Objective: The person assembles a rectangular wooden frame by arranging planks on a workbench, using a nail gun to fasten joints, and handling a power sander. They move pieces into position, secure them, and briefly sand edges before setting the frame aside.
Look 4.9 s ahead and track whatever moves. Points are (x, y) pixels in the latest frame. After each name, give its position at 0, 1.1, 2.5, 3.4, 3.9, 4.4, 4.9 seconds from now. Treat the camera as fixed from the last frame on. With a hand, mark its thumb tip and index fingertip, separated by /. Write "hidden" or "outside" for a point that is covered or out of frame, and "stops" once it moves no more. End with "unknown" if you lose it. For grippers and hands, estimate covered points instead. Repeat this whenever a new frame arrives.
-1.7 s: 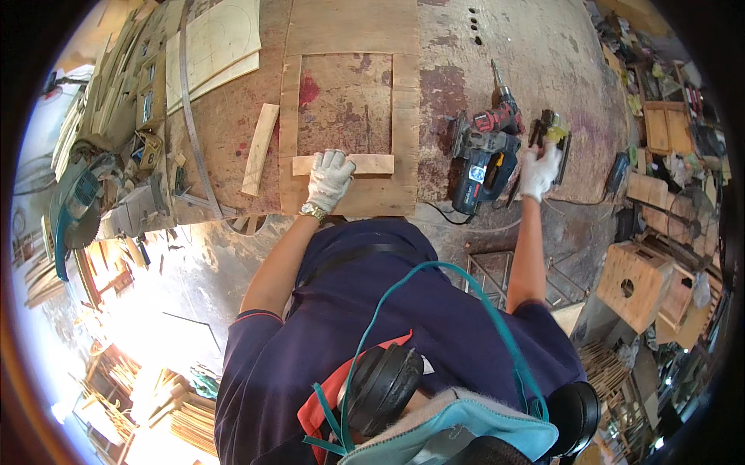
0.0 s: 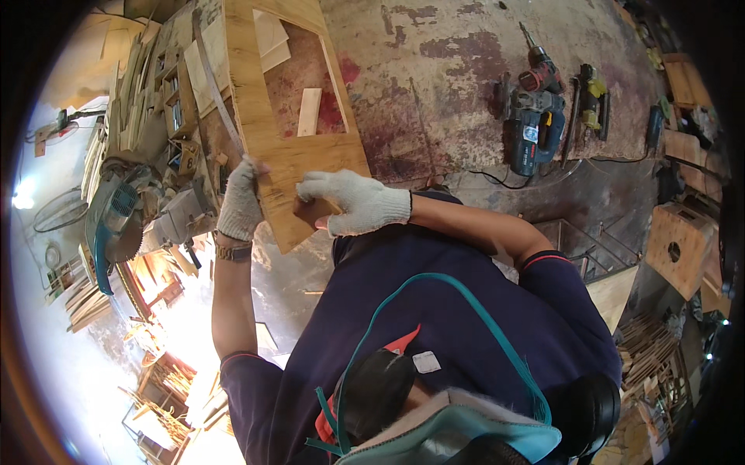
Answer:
plywood panel with rectangular cutout: (293, 87) (394, 66) (401, 104) stops
short pale wooden strip: (312, 210) (434, 152) (399, 144) stops
left hand: (260, 162)/(273, 158) (338, 134)/(345, 139) (340, 144)/(336, 151) (328, 141)/(323, 141) (327, 144)/(315, 142) stops
right hand: (319, 221)/(303, 201) (409, 108)/(423, 124) (480, 137)/(483, 149) (469, 133)/(473, 140) (473, 138)/(475, 142) stops

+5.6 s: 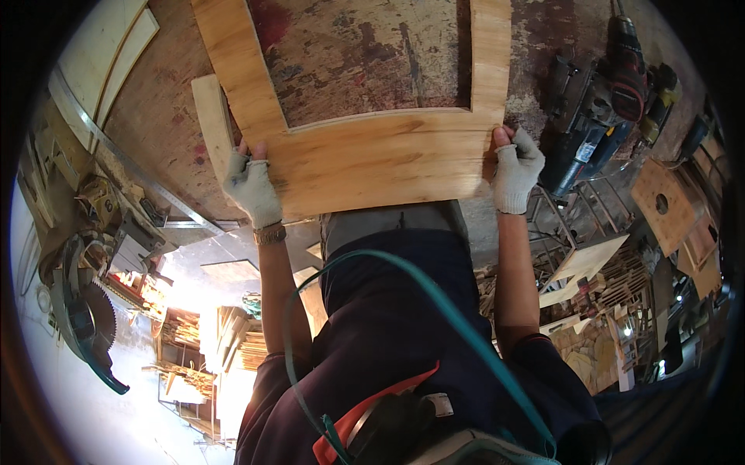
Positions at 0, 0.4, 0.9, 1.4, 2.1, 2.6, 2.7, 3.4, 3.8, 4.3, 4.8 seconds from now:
plywood panel with rectangular cutout: (370, 72) (367, 74) (373, 57) (359, 16) stops
yellow pneumatic nail gun: (659, 100) (659, 100) (659, 100) (659, 100) (659, 100) (652, 88) (668, 115) (509, 180) (495, 178) (463, 169) (412, 160)
left hand: (260, 143)/(245, 137) (260, 140)/(245, 135) (367, 123)/(356, 101) (391, 111)/(377, 89) (391, 106)/(368, 89) (397, 108)/(370, 92) (398, 109)/(371, 93) (410, 120)/(389, 100) (415, 118)/(392, 98) (329, 100)/(296, 73) (304, 87)/(265, 61)
right hand: (497, 130)/(496, 127) (496, 129)/(496, 126) (487, 118)/(487, 116) (452, 152)/(491, 119) (632, 133)/(631, 132) (643, 78)/(659, 83) (655, 99)/(666, 104) (492, 194)/(510, 174) (480, 186)/(501, 170) (455, 181)/(477, 161) (408, 176)/(429, 141)

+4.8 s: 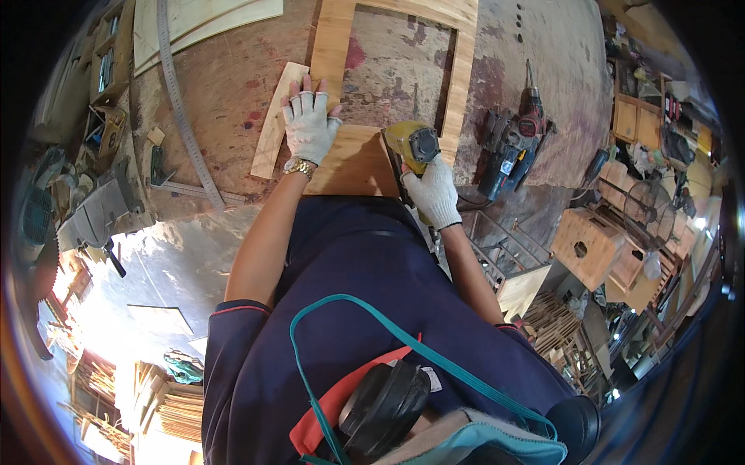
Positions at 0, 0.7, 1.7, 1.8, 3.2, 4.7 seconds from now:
short pale wooden strip: (276, 120) (276, 120) (276, 120) (276, 120) (265, 109) (398, 50)
yellow pneumatic nail gun: (411, 155) (370, 144) (435, 165) (429, 159) (552, 138) (550, 146)
left hand: (337, 108)/(322, 80) (323, 103)/(319, 81) (324, 104)/(317, 90) (324, 102)/(317, 86) (259, 159)/(244, 144) (320, 55)/(316, 71)
right hand: (405, 167)/(418, 149) (375, 165)/(389, 128) (431, 171)/(442, 155) (424, 168)/(434, 151) (545, 141)/(558, 134) (444, 85)/(470, 87)

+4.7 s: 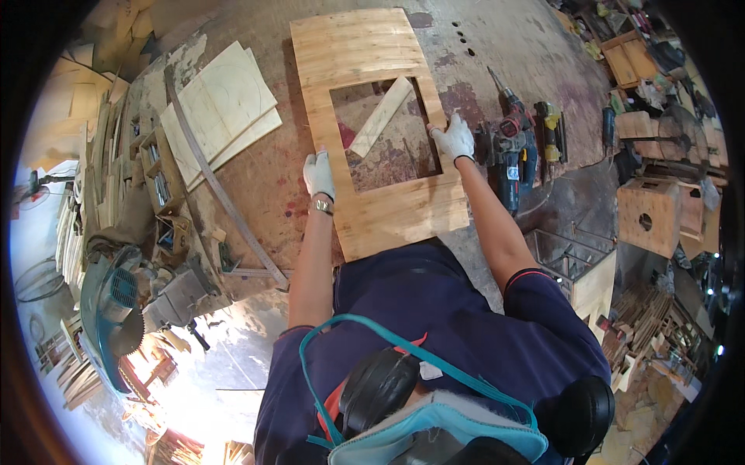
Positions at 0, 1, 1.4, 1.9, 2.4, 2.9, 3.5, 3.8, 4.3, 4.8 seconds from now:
plywood panel with rectangular cutout: (382, 126) (380, 122) (385, 125) (388, 129) (387, 134) (378, 138) (377, 141) stops
short pale wooden strip: (381, 116) (386, 105) (374, 94) (371, 101) (371, 101) (371, 101) hidden hidden hidden hidden
left hand: (322, 145)/(326, 159) (377, 127)/(368, 114) (372, 113)/(364, 105) (320, 145)/(322, 154) (319, 150)/(318, 163) (309, 153)/(312, 161) stops
right hand: (429, 128)/(453, 118) (436, 125)/(451, 114) (437, 131)/(451, 121) (439, 128)/(450, 115) (428, 122)/(449, 103) (408, 81)/(417, 81) (420, 88)/(422, 85) stops

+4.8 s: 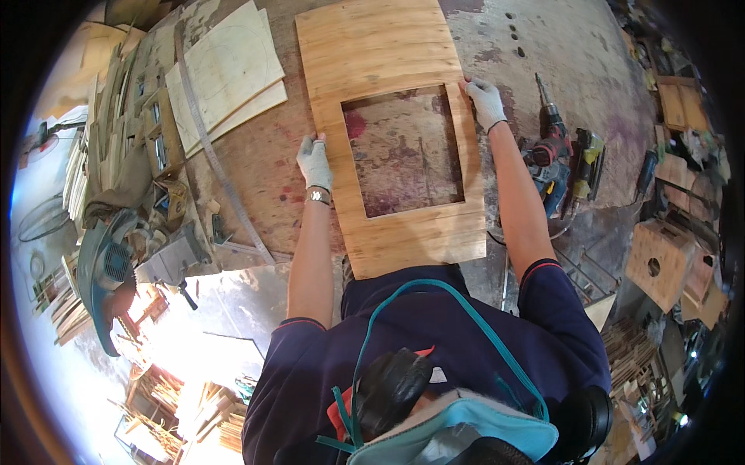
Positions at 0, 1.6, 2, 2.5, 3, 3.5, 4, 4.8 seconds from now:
yellow pneumatic nail gun: (588, 164) (588, 164) (588, 164) (588, 164) (588, 164) (588, 164) (588, 158) (462, 82)
left hand: (320, 134)/(321, 134) (323, 139)/(321, 142) (322, 141)/(315, 144) (357, 95)/(325, 78) (422, 92)/(416, 75) (424, 92)/(416, 74) (425, 98)/(419, 73) (431, 102)/(422, 54)
right hand: (460, 81)/(460, 78) (459, 86)/(458, 83) (457, 85)/(457, 83) (455, 83)/(457, 84) (455, 83)/(457, 82) (459, 85)/(466, 85) (575, 158)/(599, 158) (458, 86)/(473, 71)

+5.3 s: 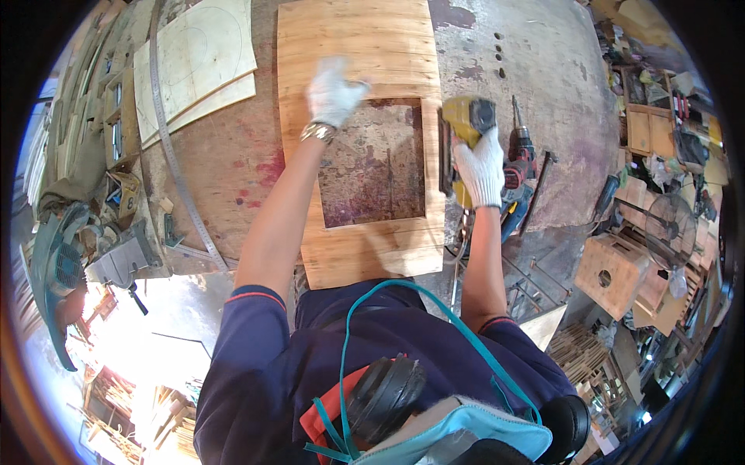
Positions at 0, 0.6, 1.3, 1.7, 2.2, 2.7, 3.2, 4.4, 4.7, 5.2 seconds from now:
yellow pneumatic nail gun: (468, 137) (457, 176) (458, 176) (458, 175) (438, 158) (420, 138) (424, 97) (363, 89) (390, 131) (388, 191)
left hand: (368, 83)/(344, 64) (286, 83)/(290, 83) (285, 84)/(285, 80) (314, 109)/(289, 79) (315, 107)/(304, 73) (318, 104)/(309, 74) (314, 101)/(308, 76) (318, 114)/(311, 75) (352, 137)/(344, 119) (379, 222)/(355, 196)
right hand: (455, 140)/(479, 126) (448, 179)/(468, 165) (452, 178)/(465, 170) (452, 179)/(464, 170) (431, 172)/(442, 144) (417, 147)/(423, 129) (421, 102)/(428, 87) (360, 96)/(370, 79) (375, 136)/(388, 116) (370, 206)/(382, 182)

